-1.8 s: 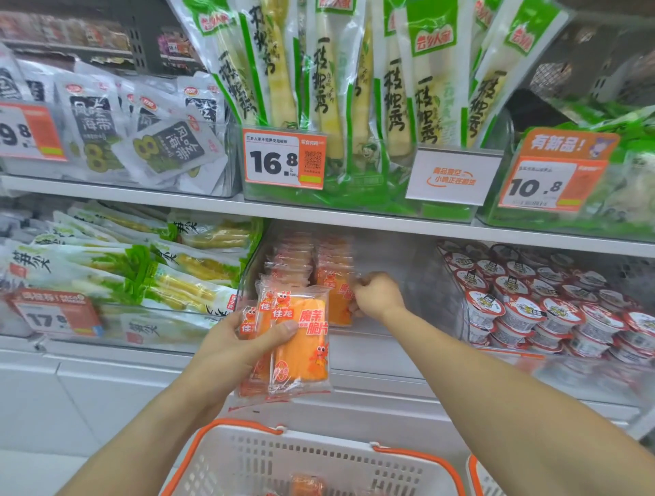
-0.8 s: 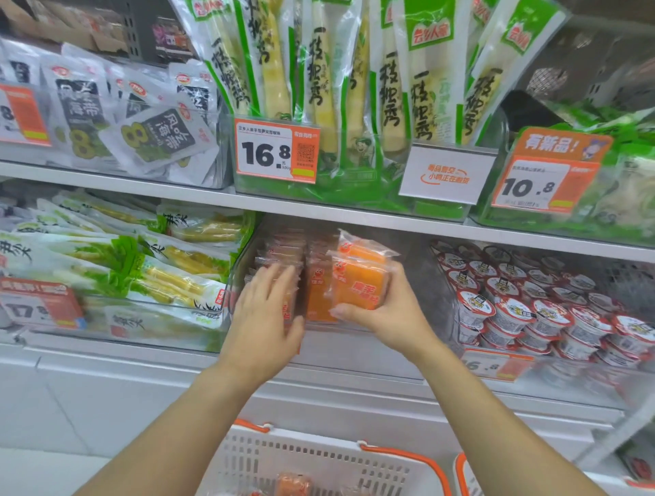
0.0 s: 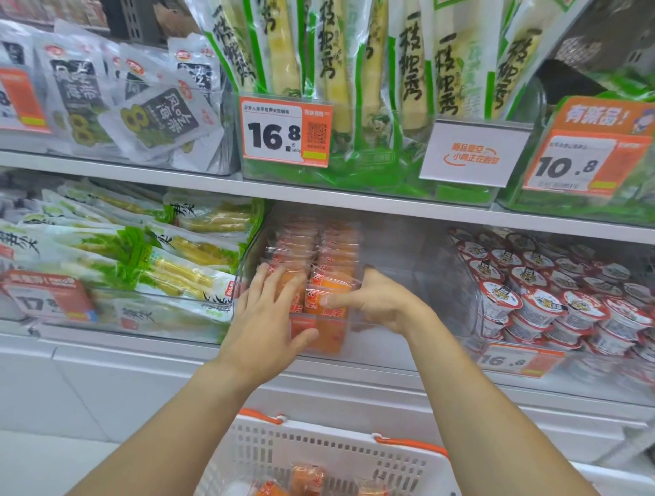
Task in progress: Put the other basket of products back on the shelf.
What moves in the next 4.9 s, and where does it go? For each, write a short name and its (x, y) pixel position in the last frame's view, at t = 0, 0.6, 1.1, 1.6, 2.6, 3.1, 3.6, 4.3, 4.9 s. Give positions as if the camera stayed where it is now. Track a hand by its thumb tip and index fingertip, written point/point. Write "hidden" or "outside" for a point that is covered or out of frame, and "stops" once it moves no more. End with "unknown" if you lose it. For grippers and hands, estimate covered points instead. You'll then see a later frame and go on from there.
left hand: (318, 326)/(304, 269) (320, 313)/(311, 276) outside outside outside outside outside outside outside
right hand: (313, 307)/(323, 281) (376, 351)/(377, 341) outside outside outside outside/(370, 495) outside outside outside

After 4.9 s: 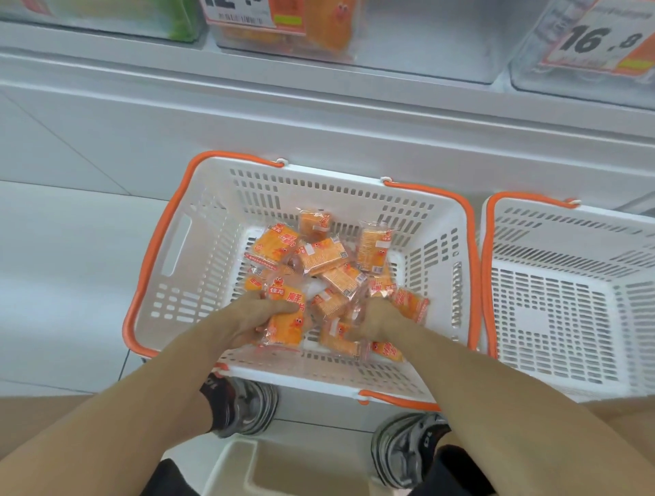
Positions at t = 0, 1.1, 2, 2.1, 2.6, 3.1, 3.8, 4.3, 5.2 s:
bunch of orange snack packets: (283, 313) (289, 293) (309, 233) (309, 225) (355, 109) (422, 2) (430, 7) outside outside
left hand: (303, 309)/(295, 304) (301, 287)/(294, 277) (316, 221)/(318, 229) (320, 204)/(317, 209) (379, 66)/(363, 61) outside outside (357, 37)/outside (345, 37)/outside
right hand: (343, 339)/(358, 321) (354, 279)/(355, 261) (338, 239)/(338, 211) (345, 217)/(342, 200) (398, 141)/(376, 121) outside (419, 9)/outside outside outside

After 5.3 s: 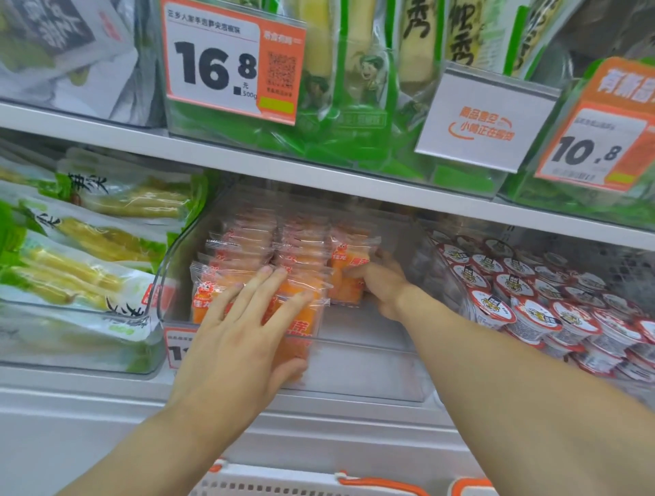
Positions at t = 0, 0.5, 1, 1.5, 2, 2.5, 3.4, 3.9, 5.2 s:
left hand: (299, 378)/(302, 302) (297, 375)/(300, 303) (299, 377)/(301, 304) (303, 349)/(308, 286) outside outside outside outside outside
right hand: (335, 274)/(358, 247) (332, 278)/(344, 251) (346, 272)/(368, 244) (364, 302)/(385, 310) outside outside outside outside outside

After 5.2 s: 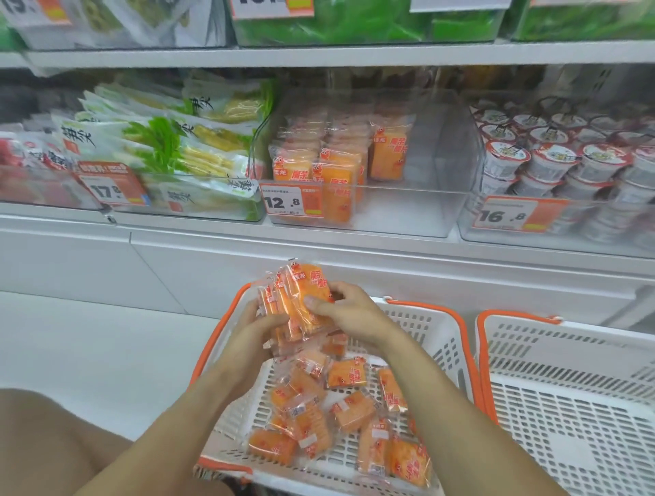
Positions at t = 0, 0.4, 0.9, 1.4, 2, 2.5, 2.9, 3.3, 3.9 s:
bunch of orange snack packets: (297, 304) (312, 241) (425, 145) (403, 173) (392, 174) (388, 170) (385, 177) stops
left hand: (292, 314)/(289, 294) (314, 239)/(309, 233) (372, 158)/(358, 107) (343, 203)/(335, 165) (343, 200)/(335, 170) (342, 195)/(335, 166) (324, 184)/(321, 160) (308, 385)/(302, 366) (314, 377)/(303, 383)
right hand: (304, 300)/(314, 288) (325, 234)/(320, 231) (395, 176)/(443, 124) (389, 190)/(404, 175) (381, 173)/(417, 130) (378, 166)/(402, 114) (385, 201)/(379, 193) (347, 414)/(354, 387) (353, 400)/(365, 398)

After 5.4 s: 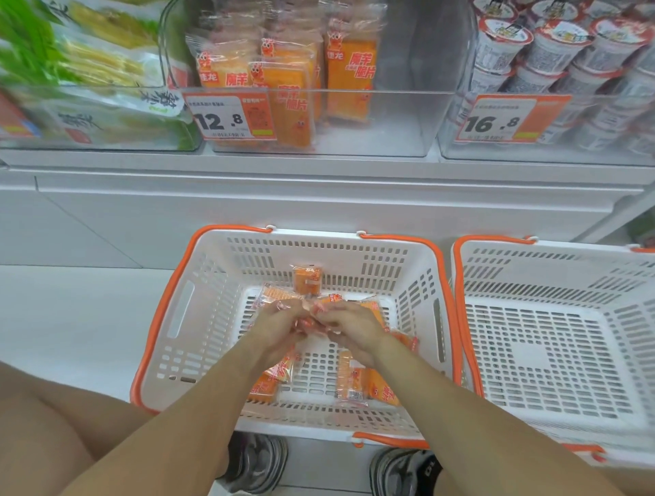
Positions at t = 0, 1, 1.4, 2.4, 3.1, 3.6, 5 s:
bunch of orange snack packets: (308, 323) (310, 340) (298, 358) (318, 233) (368, 30) (364, 58) (344, 87)
left hand: (309, 319)/(313, 312) (328, 328)/(297, 323) (311, 351)/(283, 341) (323, 224)/(316, 217) (285, 107)/(279, 57) (286, 95)/(281, 50) (284, 93)/(271, 44)
right hand: (315, 318)/(319, 311) (354, 336)/(353, 321) (336, 368)/(358, 367) (326, 252)/(319, 211) (360, 63)/outside (361, 94)/(380, 19) (310, 89)/outside

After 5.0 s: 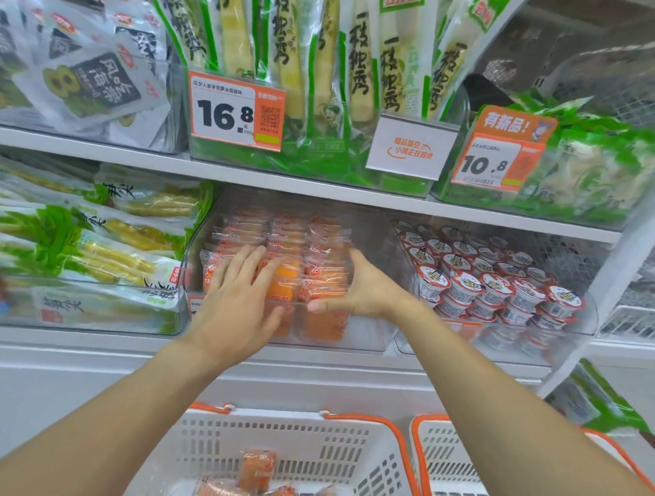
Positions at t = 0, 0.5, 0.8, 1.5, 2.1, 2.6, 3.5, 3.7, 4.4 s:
bunch of orange snack packets: hidden hidden outside outside outside outside outside (263, 474) (313, 437)
left hand: (283, 306)/(274, 266) outside outside outside outside outside outside (269, 466)/(274, 473) (337, 432)/(337, 414)
right hand: (307, 309)/(342, 245) outside outside outside outside outside (329, 464)/(325, 483) (334, 459)/(327, 453) (323, 374)/(325, 340)

